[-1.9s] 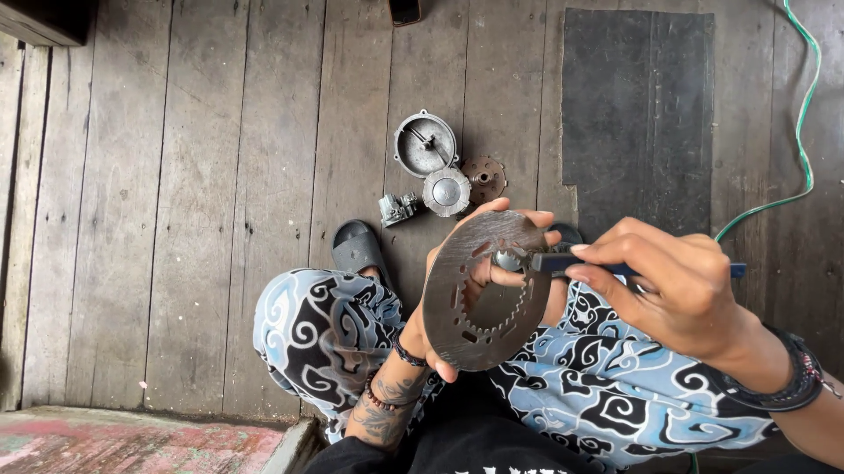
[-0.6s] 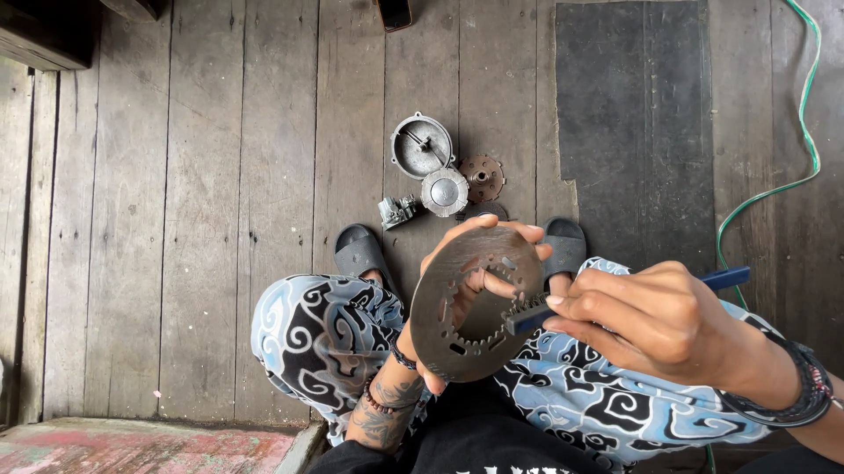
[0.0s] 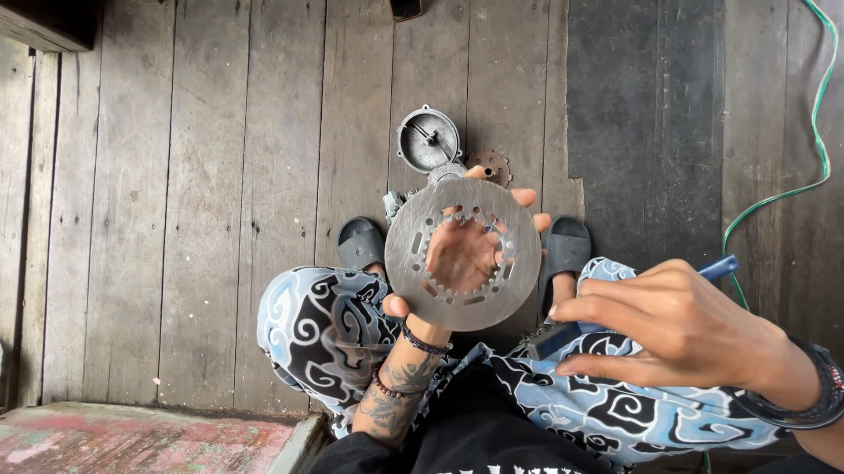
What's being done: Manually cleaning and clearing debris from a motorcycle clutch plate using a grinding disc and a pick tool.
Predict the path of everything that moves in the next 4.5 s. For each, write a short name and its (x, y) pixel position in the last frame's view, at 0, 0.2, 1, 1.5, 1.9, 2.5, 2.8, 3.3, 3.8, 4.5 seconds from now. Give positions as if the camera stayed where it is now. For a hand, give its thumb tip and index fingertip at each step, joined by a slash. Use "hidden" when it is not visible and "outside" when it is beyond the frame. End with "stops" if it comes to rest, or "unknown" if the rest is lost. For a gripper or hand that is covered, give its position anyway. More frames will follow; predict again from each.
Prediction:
steel clutch plate with toothed center hole: (463, 254) (473, 256) (482, 256) (488, 244) (509, 253) (594, 203) (581, 216) (568, 229) (575, 232) (579, 260)
blue-handled wire brush: (626, 308) (622, 301) (638, 265) (613, 296) (608, 285) (659, 230) (645, 233) (628, 237) (627, 242) (621, 257)
left hand: (424, 292)/(480, 172) (430, 315)/(485, 171) (442, 325)/(490, 169) (476, 329)/(479, 159) (492, 331)/(512, 169) (513, 267)/(521, 237) (504, 279)/(521, 244) (505, 300)/(529, 249) (518, 306)/(536, 256) (504, 289)/(537, 258)
right hand: (566, 366)/(563, 313) (567, 350)/(558, 296) (589, 282)/(582, 263) (553, 345)/(554, 307) (552, 319)/(530, 263) (698, 190)/(629, 206) (682, 190)/(612, 215) (666, 198)/(601, 224) (680, 173)/(613, 252) (628, 178)/(621, 258)

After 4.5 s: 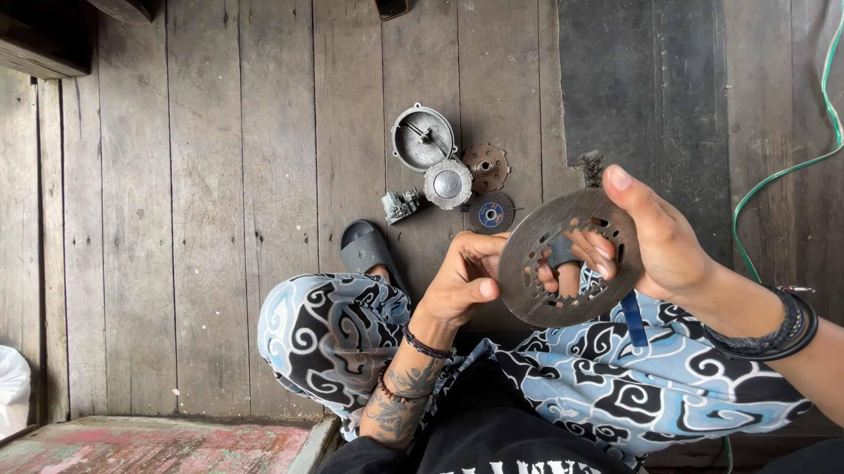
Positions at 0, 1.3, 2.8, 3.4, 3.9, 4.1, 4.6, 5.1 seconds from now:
steel clutch plate with toothed center hole: (571, 258) (454, 201) (441, 180) stops
blue-handled wire brush: (615, 253) (645, 154) (624, 183) (616, 185) (608, 190) stops
left hand: (495, 293)/(529, 258) (474, 225)/(466, 207) (452, 208)/(449, 190) (445, 210)/(445, 190) (456, 213)/(435, 171) (457, 214)/(432, 168) stops
right hand: (616, 171)/(615, 253) (609, 143)/(595, 152) (596, 182)/(599, 197) (586, 183)/(589, 204) (582, 188)/(587, 208) stops

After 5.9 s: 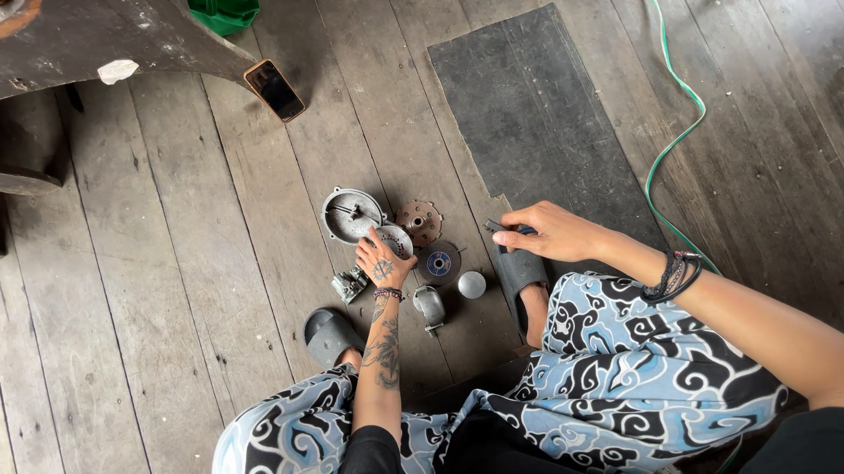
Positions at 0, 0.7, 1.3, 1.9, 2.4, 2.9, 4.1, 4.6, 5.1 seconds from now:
left hand: (416, 258)/(371, 228) (416, 259)/(372, 228) (415, 257)/(375, 227) (417, 260)/(383, 230) (417, 261)/(382, 229) (415, 262)/(381, 230) (388, 241)/(358, 231) (383, 270)/(356, 259) (383, 286)/(357, 263)

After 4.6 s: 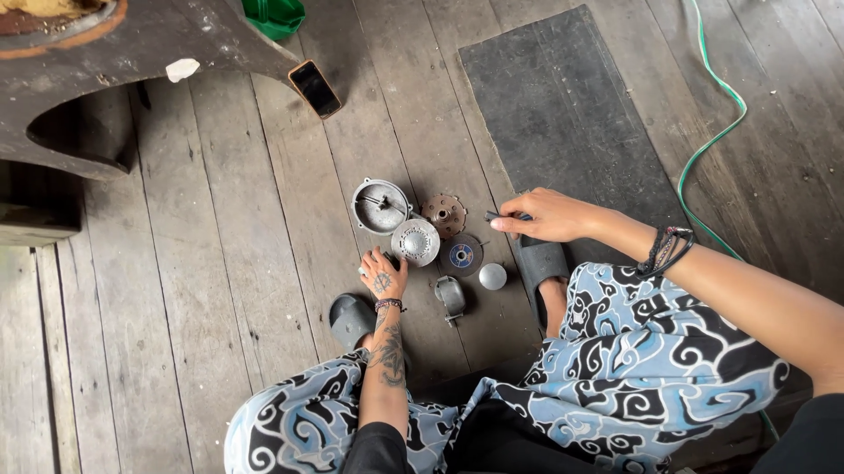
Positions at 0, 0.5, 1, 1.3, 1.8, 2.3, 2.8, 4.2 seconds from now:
blue-handled wire brush: (522, 217) (543, 207) (546, 206) (549, 207) (550, 218) (558, 247) (566, 244) (575, 236)
rusty notched clutch disc with round holes: (443, 215) (443, 215) (443, 215) (443, 215) (443, 215) (443, 215) (451, 211) (479, 203)
left hand: (403, 259)/(377, 246) (402, 274)/(378, 250) (388, 271)/(377, 254) (396, 273)/(374, 252) (405, 273)/(367, 246) (449, 220)/(441, 199) (454, 212)/(455, 209) (429, 206)/(413, 192)
right hand: (497, 222)/(513, 236) (517, 213)/(531, 227) (522, 215)/(538, 225) (523, 215)/(544, 224) (528, 228)/(527, 214) (531, 251)/(527, 236) (527, 263)/(521, 253) (557, 239)/(559, 228)

